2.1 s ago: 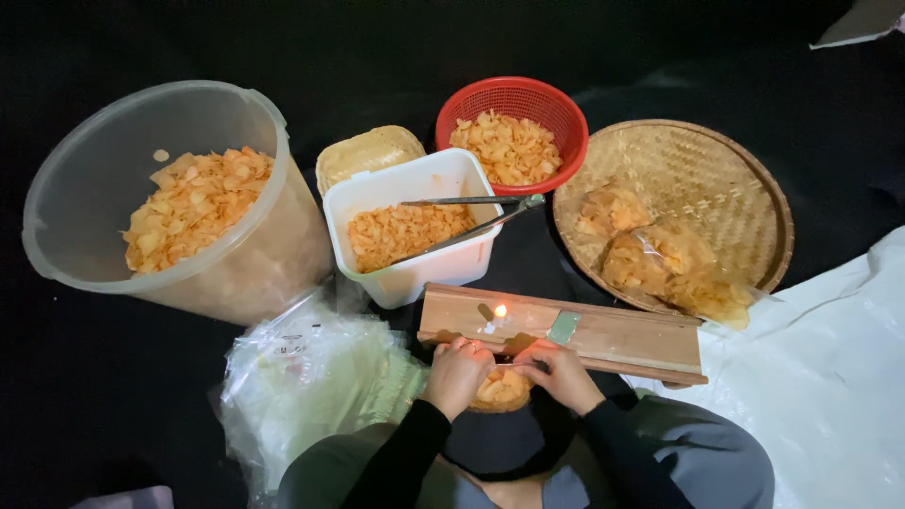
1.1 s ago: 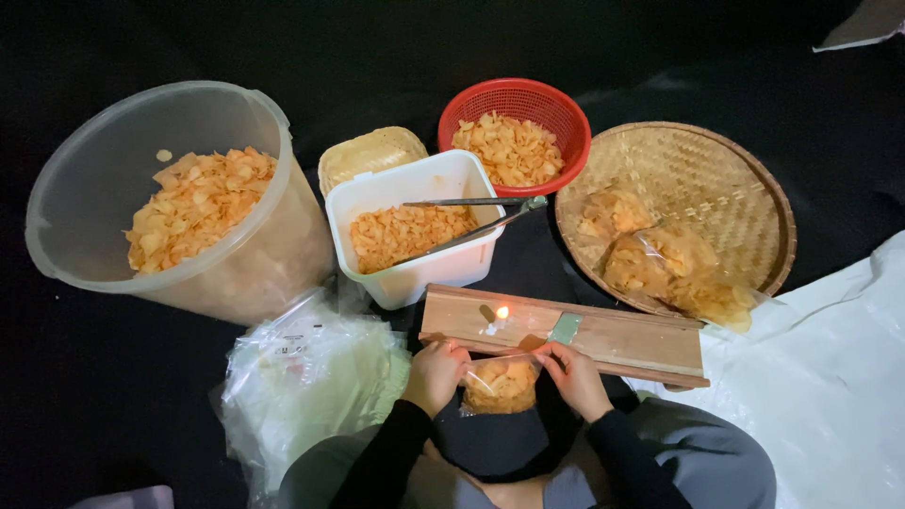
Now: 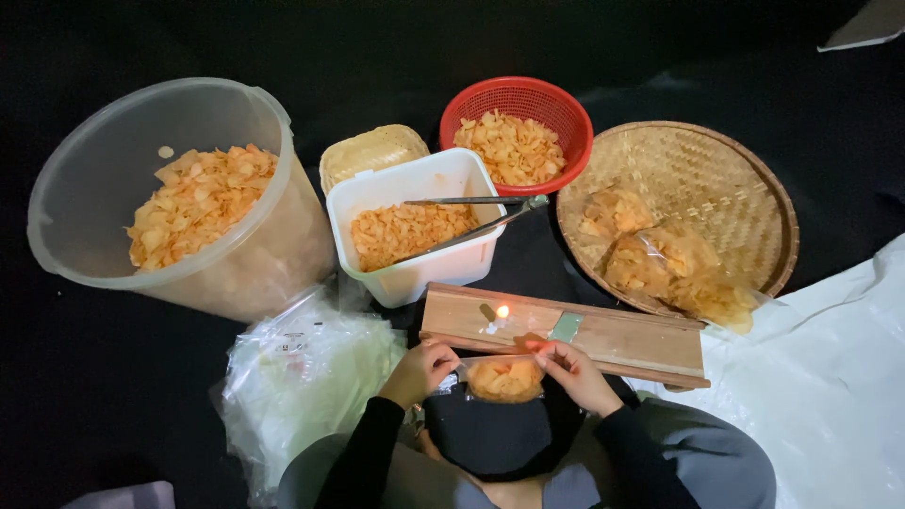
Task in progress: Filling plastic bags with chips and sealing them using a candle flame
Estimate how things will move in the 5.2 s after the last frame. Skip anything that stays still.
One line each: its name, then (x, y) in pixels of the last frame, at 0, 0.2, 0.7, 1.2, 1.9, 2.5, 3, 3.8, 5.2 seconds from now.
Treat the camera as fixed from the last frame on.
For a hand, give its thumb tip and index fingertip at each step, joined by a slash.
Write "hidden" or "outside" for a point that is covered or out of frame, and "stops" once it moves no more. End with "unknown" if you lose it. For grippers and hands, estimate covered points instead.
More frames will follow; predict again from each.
small clear plastic bag of chips: (503, 379) (505, 377) (500, 380) (493, 370) (489, 366) (509, 365) (487, 367) (503, 361) (496, 387)
left hand: (461, 365)/(458, 362) (459, 364)/(456, 359) (451, 351)/(453, 357) (441, 342)/(444, 344) (436, 339)/(438, 337) (464, 333)/(465, 330) (434, 339)/(435, 337) (457, 330)/(457, 328) (451, 380)/(457, 378)
right hand: (536, 358)/(532, 358) (540, 351)/(537, 353) (535, 340)/(536, 347) (522, 323)/(522, 326) (518, 318)/(522, 320) (539, 316)/(544, 319) (517, 319)/(520, 321) (537, 317)/(540, 320) (517, 372)/(516, 358)

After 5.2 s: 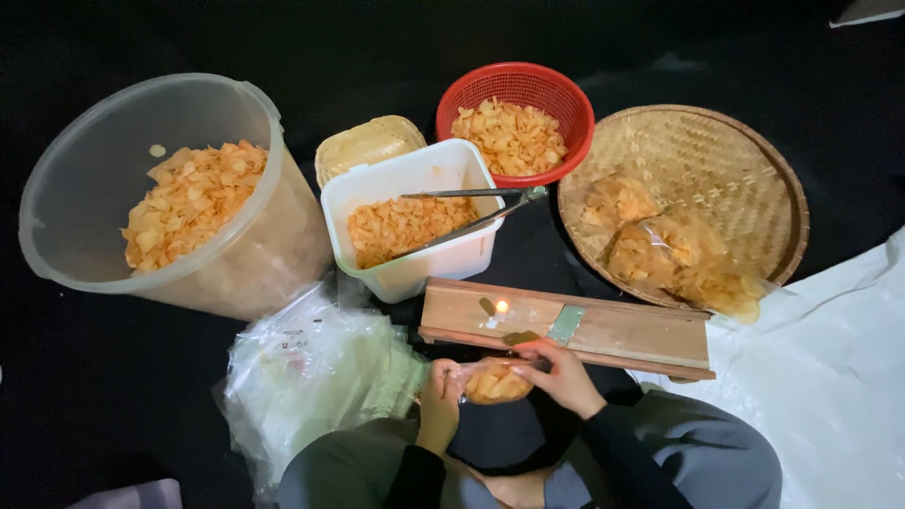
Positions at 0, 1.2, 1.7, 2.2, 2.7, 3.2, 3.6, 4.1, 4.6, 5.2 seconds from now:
small clear plastic bag of chips: (496, 382) (507, 381) (503, 382) (497, 380) (495, 380) (492, 383) (492, 380) (506, 380) (503, 382) (506, 412)
left hand: (451, 375)/(457, 373) (491, 370)/(485, 369) (488, 369)/(484, 370) (467, 376)/(456, 373) (472, 365)/(471, 366) (470, 370)/(470, 368) (466, 374)/(454, 374) (500, 378)/(497, 362) (488, 385)/(487, 384) (477, 383)/(473, 378)
right hand: (518, 367)/(516, 352) (537, 367)/(533, 359) (516, 381)/(512, 353) (509, 366)/(509, 370) (506, 367)/(509, 371) (504, 366)/(503, 371) (501, 372)/(504, 370) (513, 371)/(515, 374) (520, 382)/(527, 387) (520, 373)/(524, 372)

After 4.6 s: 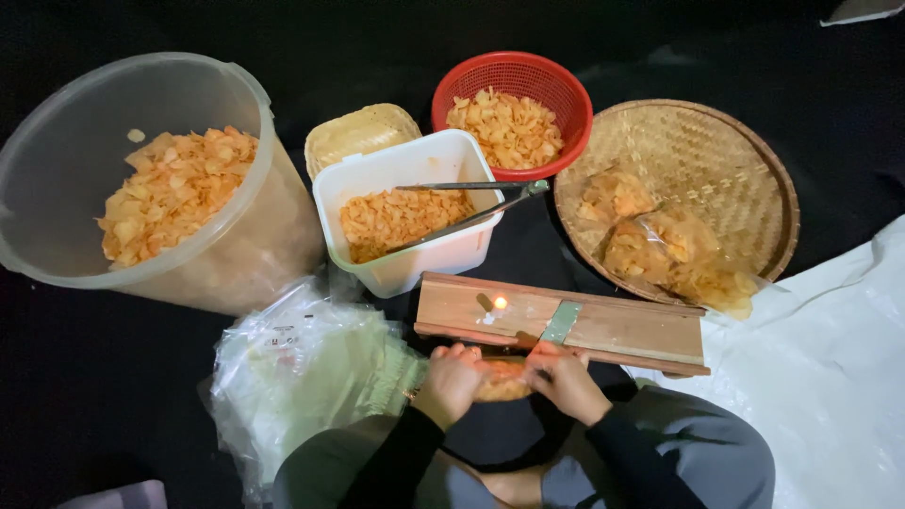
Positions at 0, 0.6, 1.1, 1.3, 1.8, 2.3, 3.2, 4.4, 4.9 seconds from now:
small clear plastic bag of chips: (502, 379) (503, 408) (504, 400) (506, 393) (507, 385) (503, 371) (510, 382) (498, 369) (499, 372)
left hand: (486, 381)/(485, 381) (473, 379)/(470, 374) (459, 372)/(457, 368) (463, 369)/(462, 364) (468, 355)/(471, 351) (459, 357)/(464, 355) (459, 343)/(467, 347) (456, 350)/(456, 352) (456, 351)/(460, 352)
right hand: (519, 379)/(527, 384) (519, 369)/(522, 369) (531, 361)/(531, 360) (539, 355)/(534, 353) (547, 351)/(542, 350) (553, 348)/(552, 353) (550, 328)/(548, 333) (544, 342)/(542, 348) (544, 341)/(541, 346)

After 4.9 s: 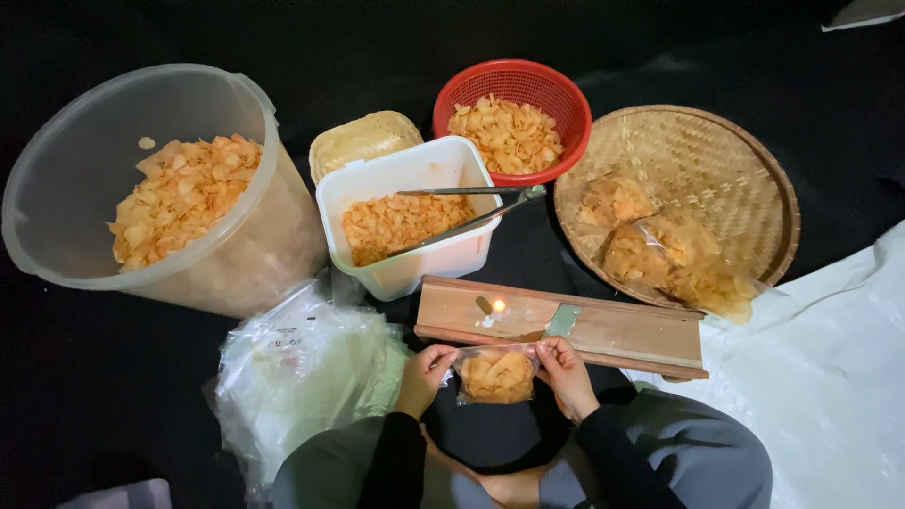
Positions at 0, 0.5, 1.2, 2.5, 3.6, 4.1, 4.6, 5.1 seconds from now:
small clear plastic bag of chips: (496, 375) (498, 375) (497, 365) (488, 362) (501, 359) (515, 359) (493, 359) (500, 374)
left hand: (453, 354)/(458, 355) (443, 341)/(450, 345) (446, 326)/(453, 334) (438, 324)/(443, 330) (451, 317)/(459, 323) (470, 316)/(475, 320) (445, 318)/(452, 325) (451, 356)/(459, 363)
right hand: (541, 344)/(538, 349) (539, 330)/(536, 338) (536, 313)/(535, 320) (524, 309)/(525, 315) (542, 307)/(542, 314) (558, 312)/(558, 318) (534, 310)/(533, 315) (551, 348)/(549, 356)

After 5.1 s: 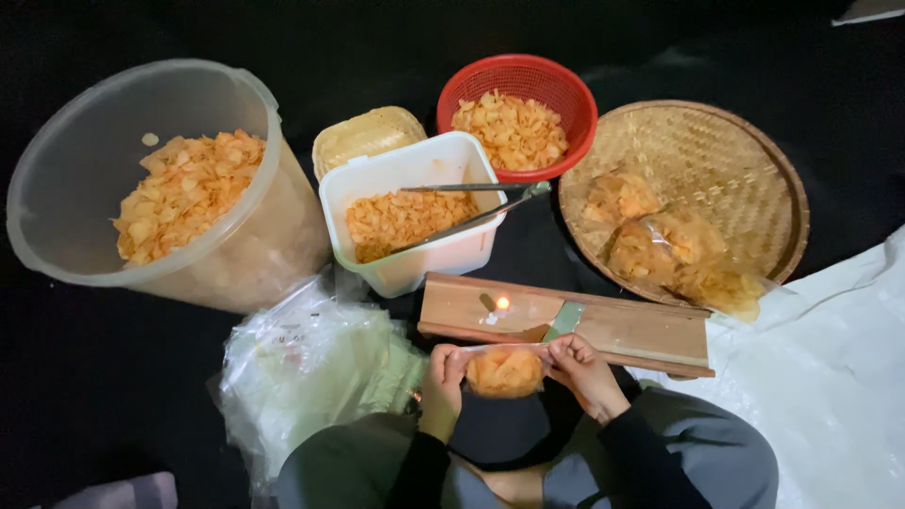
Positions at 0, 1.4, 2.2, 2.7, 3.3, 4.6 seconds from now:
small clear plastic bag of chips: (503, 370) (488, 377) (486, 377) (493, 376) stops
left hand: (455, 352)/(462, 359) (451, 368)/(460, 369) (450, 368)/(459, 367) (480, 365)/(478, 347) (495, 361)/(484, 353) (480, 364)/(470, 365)
right hand: (555, 345)/(553, 353) (493, 371)/(496, 348) (489, 370)/(490, 345) (495, 367)/(493, 354) (528, 362)/(529, 359) (535, 358)/(526, 359)

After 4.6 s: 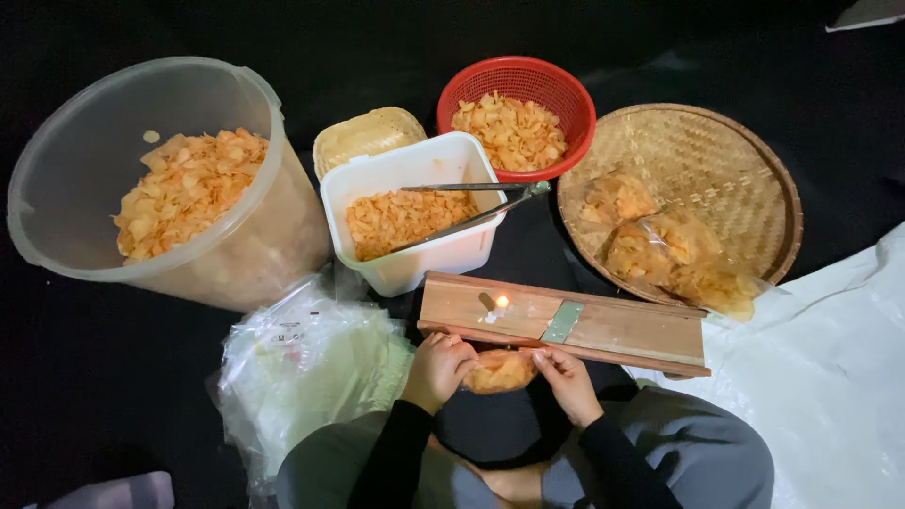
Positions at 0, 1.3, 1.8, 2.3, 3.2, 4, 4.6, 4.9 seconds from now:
small clear plastic bag of chips: (498, 370) (518, 383) (518, 380) (527, 385) (525, 372) stops
left hand: (480, 361)/(470, 363) (475, 357)/(488, 337) (476, 354)/(493, 350) (476, 351)/(496, 346) (475, 337)/(491, 339) (481, 325)/(483, 341) (479, 335)/(479, 332) (476, 329)/(480, 328)
right hand: (535, 356)/(526, 357) (565, 347)/(557, 354) (563, 347)/(557, 355) (557, 343)/(543, 346) (557, 323)/(544, 334) stops

